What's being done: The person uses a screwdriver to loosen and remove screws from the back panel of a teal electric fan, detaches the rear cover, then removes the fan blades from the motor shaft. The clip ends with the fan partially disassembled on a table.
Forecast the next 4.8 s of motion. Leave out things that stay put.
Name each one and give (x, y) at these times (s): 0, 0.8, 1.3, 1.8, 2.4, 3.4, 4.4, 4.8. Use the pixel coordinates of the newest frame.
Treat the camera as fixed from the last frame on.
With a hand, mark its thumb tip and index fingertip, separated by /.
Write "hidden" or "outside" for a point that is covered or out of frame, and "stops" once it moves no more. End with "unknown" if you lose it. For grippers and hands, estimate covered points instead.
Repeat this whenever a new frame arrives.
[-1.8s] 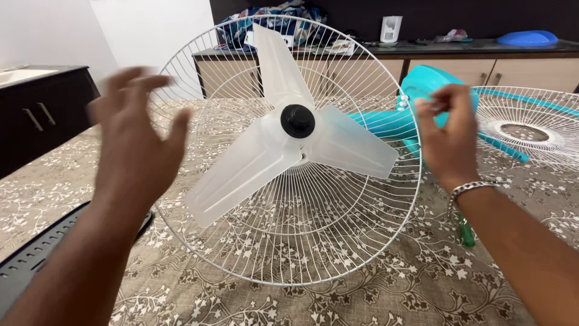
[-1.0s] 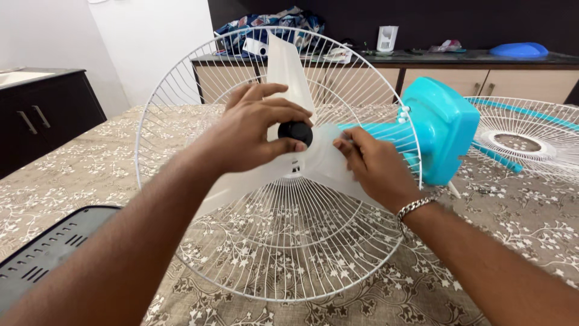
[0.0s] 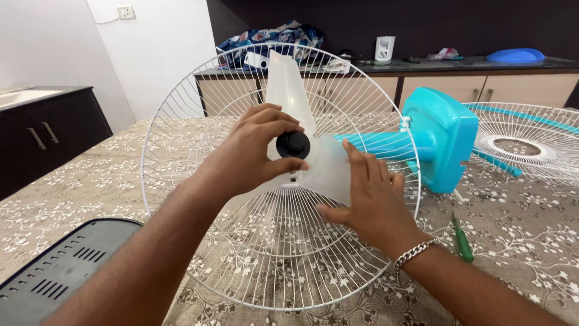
translucent white fan blades: (300, 163) (297, 158) (285, 160) (283, 157) (292, 157) (289, 165) (293, 159) (290, 157)
left hand: (308, 171)/(298, 133) (291, 167)/(282, 118) (272, 170)/(260, 147) (279, 176)/(264, 159) (316, 164)/(271, 139) (299, 163)/(298, 127) (266, 152)/(240, 143) (269, 140)/(246, 138)
right hand: (319, 212)/(350, 141) (338, 116)/(357, 110) (302, 162)/(307, 123) (286, 164)/(309, 137) (338, 140)/(354, 166) (301, 97)/(290, 90) (306, 156)/(294, 130) (300, 154)/(320, 140)

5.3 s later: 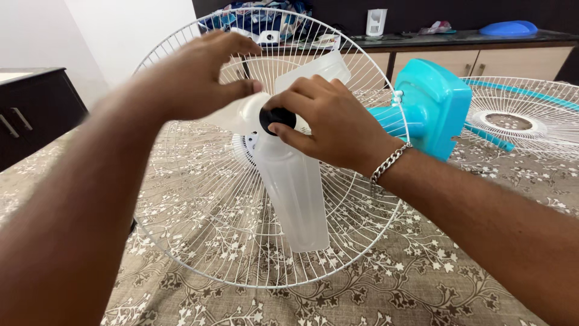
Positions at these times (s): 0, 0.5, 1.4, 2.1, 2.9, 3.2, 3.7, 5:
translucent white fan blades: (271, 136) (270, 130) (274, 132) (274, 135) (278, 127) (275, 136) (279, 127) (300, 95)
black blade cap: (277, 119) (275, 118) (283, 116) (281, 118) (285, 112) (282, 114) (300, 95) (523, 136)
left hand: (264, 84)/(254, 48) (244, 129)/(214, 144) (235, 76)/(206, 58) (264, 105)/(270, 62) (256, 95)/(212, 43) (265, 102)/(250, 107) (260, 102)/(265, 114) (289, 82)/(274, 85)
right hand: (274, 132)/(278, 114) (270, 118)/(273, 106) (273, 118)/(296, 99) (269, 148)/(267, 106) (268, 139)/(313, 112) (263, 126)/(294, 103) (273, 94)/(304, 110) (507, 126)/(539, 123)

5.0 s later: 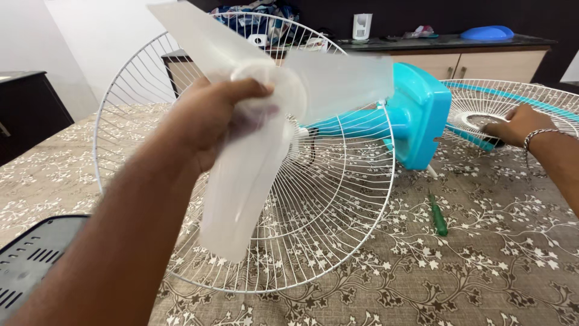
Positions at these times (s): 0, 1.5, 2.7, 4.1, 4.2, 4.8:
translucent white fan blades: (266, 101) (514, 62) (481, 126) stops
black blade cap: (495, 140) (479, 145) stops
teal fan with white rear grille: (299, 141) (299, 141) (272, 133) (276, 130) (277, 135) (271, 143)
white grille lock nut: hidden (257, 138) (253, 122) (253, 125) (253, 131) (251, 133)
left hand: (260, 88)/(248, 90) (106, 105)/(59, 80) (103, 136)/(128, 121) (113, 135)/(121, 100) (112, 137)/(117, 104) (227, 135)/(230, 99)
right hand: (480, 130)/(509, 128) (530, 83)/(528, 70) (409, 91)/(421, 81) (408, 108)/(434, 97) (415, 103)/(447, 97) (302, 132)/(307, 122)

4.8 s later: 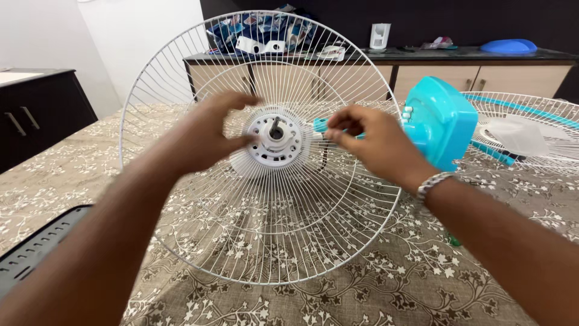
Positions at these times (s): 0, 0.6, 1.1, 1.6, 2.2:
left hand: (253, 137)/(257, 102) (281, 154)/(273, 134) (276, 166)/(272, 130) (279, 161)/(270, 125) (281, 155)/(277, 115)
right hand: (326, 137)/(331, 127) (274, 128)/(271, 119) (269, 129)/(275, 124) (268, 132)/(279, 127) (269, 127)/(283, 121)

